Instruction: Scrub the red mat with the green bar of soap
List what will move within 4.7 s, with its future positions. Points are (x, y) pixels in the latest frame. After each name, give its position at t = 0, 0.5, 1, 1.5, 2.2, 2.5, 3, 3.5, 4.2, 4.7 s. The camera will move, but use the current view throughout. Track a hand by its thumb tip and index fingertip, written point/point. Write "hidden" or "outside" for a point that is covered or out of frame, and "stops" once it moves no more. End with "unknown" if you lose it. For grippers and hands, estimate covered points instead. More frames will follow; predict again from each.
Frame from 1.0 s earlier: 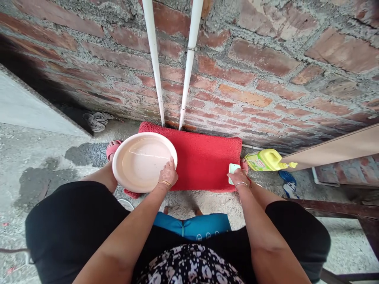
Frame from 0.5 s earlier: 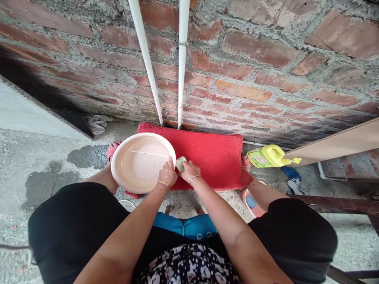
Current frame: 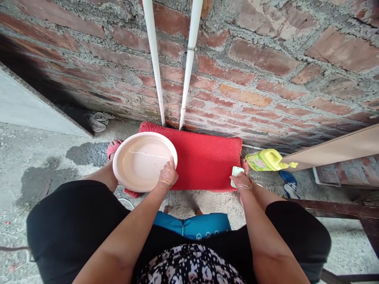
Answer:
green bar of soap: (237, 174) (185, 170) (229, 174) (185, 176) (191, 174) (185, 176) (207, 175) (190, 174) (187, 168) (230, 174)
right hand: (230, 175)/(236, 174) (186, 179)/(189, 172) (221, 177)/(227, 177) (186, 186)/(188, 179) (189, 184)/(193, 178) (186, 186)/(188, 179) (201, 182)/(206, 179) (189, 184)/(193, 179) (184, 177)/(188, 172) (223, 175)/(228, 177)

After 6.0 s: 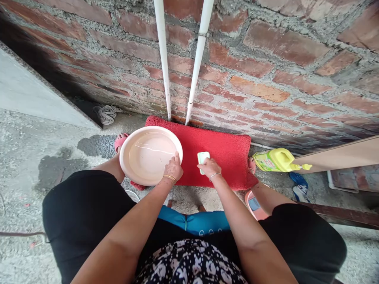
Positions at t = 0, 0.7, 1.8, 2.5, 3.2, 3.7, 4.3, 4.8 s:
green bar of soap: (204, 160) (233, 167) (220, 164) (241, 166) (202, 165) (219, 163) (210, 163) (219, 169)
right hand: (198, 165)/(204, 164) (227, 168)/(231, 170) (213, 169)/(218, 169) (234, 169)/(241, 167) (201, 174)/(206, 168) (215, 170)/(220, 167) (205, 170)/(210, 167) (214, 175)/(219, 172)

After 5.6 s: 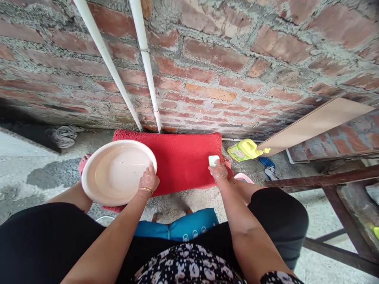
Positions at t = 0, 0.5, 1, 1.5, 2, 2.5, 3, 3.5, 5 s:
green bar of soap: (214, 163) (186, 164) (187, 161) (176, 158) (166, 155) (207, 154) (177, 147) (194, 148) (216, 144)
right hand: (209, 167)/(214, 163) (184, 171)/(189, 164) (185, 169)/(189, 162) unknown

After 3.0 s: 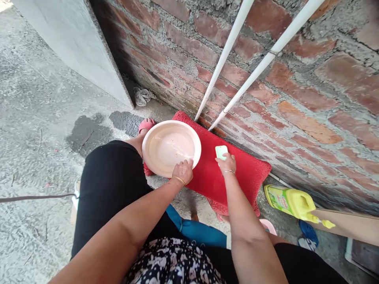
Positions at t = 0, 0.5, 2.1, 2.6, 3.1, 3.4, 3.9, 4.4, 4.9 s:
green bar of soap: (222, 153) (238, 163) (264, 174) (205, 146) (257, 185) (216, 164) (248, 188) (203, 181) (226, 191)
right hand: (217, 159)/(222, 156) (230, 164)/(237, 165) (254, 173)/(261, 175) (200, 152)/(204, 150) (249, 182)/(254, 185) (211, 168)/(216, 166) (240, 188)/(247, 189) (199, 188)/(204, 184) (220, 194)/(227, 193)

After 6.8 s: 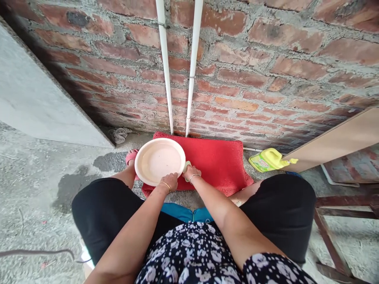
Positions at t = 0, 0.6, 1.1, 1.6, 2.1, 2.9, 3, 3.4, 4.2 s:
green bar of soap: (187, 168) (217, 165) (188, 163) (236, 170) (192, 167) (195, 172) (204, 171) (210, 171) (222, 170)
right hand: (182, 174)/(188, 168) (212, 169)/(219, 167) (182, 169)/(187, 164) (229, 170)/(237, 171) (190, 177)/(194, 170) (194, 181)/(198, 174) (202, 181)/(206, 174) unknown

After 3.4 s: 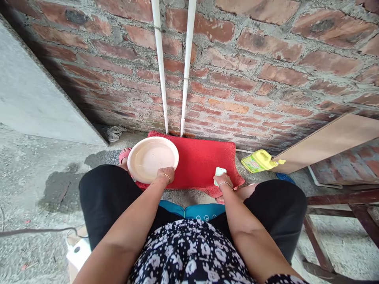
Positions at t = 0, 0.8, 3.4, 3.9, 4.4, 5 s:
green bar of soap: (202, 171) (214, 170) hidden (186, 147) (190, 145) (195, 142)

